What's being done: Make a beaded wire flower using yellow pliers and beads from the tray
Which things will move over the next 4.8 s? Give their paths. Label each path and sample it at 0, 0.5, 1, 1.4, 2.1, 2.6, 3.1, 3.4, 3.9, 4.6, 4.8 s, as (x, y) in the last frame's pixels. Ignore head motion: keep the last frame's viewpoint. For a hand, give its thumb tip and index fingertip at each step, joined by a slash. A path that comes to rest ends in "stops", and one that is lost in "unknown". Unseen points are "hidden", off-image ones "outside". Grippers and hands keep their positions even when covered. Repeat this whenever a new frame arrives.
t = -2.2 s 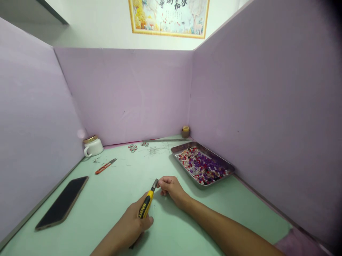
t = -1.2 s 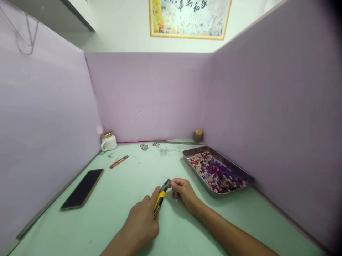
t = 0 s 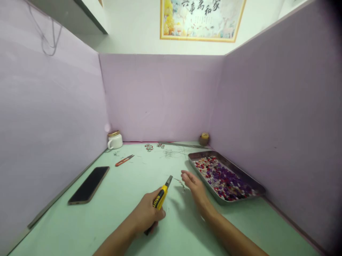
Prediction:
yellow and black pliers: (162, 193) (166, 196) (166, 195) (167, 195) (167, 194) (169, 197) (164, 191) (164, 191) (165, 192) stops
beaded wire strand: (181, 183) (185, 189) (185, 189) hidden hidden (187, 192) (181, 183) hidden hidden hidden hidden
left hand: (163, 215)/(169, 205) (167, 216)/(173, 201) (166, 218)/(174, 199) (164, 216)/(173, 194) (166, 218)/(172, 208) (168, 222)/(176, 198) (167, 213)/(171, 199) (166, 212)/(171, 198) (165, 212)/(172, 194) (171, 213)/(170, 207) (170, 214)/(170, 208)

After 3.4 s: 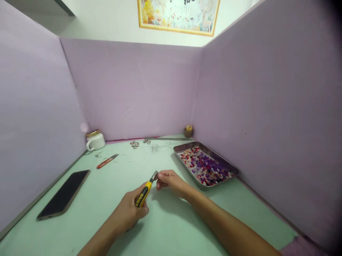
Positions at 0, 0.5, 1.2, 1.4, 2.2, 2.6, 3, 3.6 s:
left hand: (148, 209)/(154, 194) (148, 210)/(155, 190) (153, 209)/(153, 203) (152, 210)/(153, 204) (145, 216)/(150, 209) (135, 212)/(148, 185) (147, 214)/(151, 206) (136, 208)/(148, 183)
right hand: (156, 174)/(154, 182) (161, 177)/(159, 183) stops

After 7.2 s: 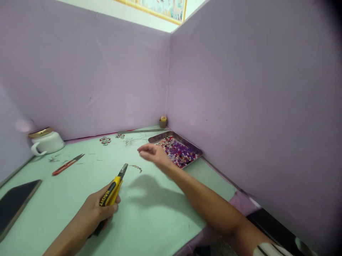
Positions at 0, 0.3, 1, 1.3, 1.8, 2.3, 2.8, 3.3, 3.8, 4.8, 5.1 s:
yellow and black pliers: (114, 187) (115, 189) (111, 190) (114, 188) (119, 189) (121, 187) (119, 188) (118, 189) (119, 192) stops
left hand: (120, 203)/(119, 200) (119, 209)/(120, 204) (113, 213)/(116, 204) (115, 212)/(118, 202) (117, 214)/(123, 206) (110, 212)/(124, 185) (113, 215)/(126, 195) (120, 212)/(124, 206) (119, 217)/(126, 204) (121, 203)/(125, 180) (127, 205)/(130, 189)

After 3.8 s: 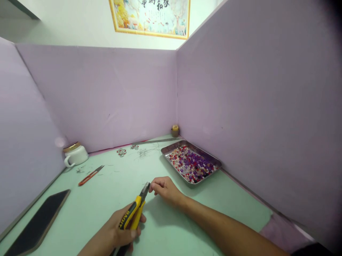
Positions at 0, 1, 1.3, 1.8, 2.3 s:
left hand: (137, 233)/(143, 220) (138, 217)/(141, 193) (145, 221)/(147, 203) (137, 224)/(142, 196) (144, 226)/(146, 218)

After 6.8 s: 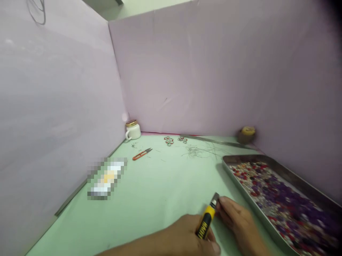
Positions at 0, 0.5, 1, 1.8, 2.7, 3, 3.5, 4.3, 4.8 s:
yellow and black pliers: (208, 214) (202, 205) (206, 209) (206, 213) (206, 219) (205, 216) (202, 215) (208, 221) (204, 217)
left hand: outside/(213, 245) (204, 230)/(201, 205) (199, 234)/(207, 208) (203, 246)/(211, 234) (206, 254)/(210, 245) (198, 247)/(212, 231) (191, 236)/(202, 207) (204, 255)/(219, 246) (194, 242)/(206, 215)
right hand: (218, 197)/(220, 211) (225, 194)/(217, 201) (223, 196)/(219, 206) (222, 199)/(221, 213) (225, 202)/(223, 215) (222, 203)/(219, 215) (222, 203)/(218, 213) (221, 204)/(219, 219) (222, 204)/(219, 217)

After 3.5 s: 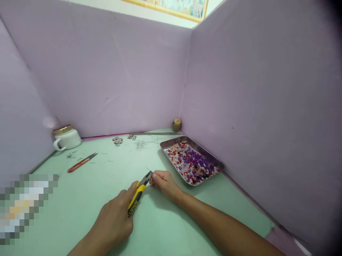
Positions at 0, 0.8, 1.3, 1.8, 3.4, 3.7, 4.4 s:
left hand: (129, 212)/(140, 186) (132, 216)/(144, 204) (130, 215)/(142, 189) (134, 218)/(138, 213) (131, 211)/(140, 184) (131, 215)/(142, 196) (134, 210)/(141, 189)

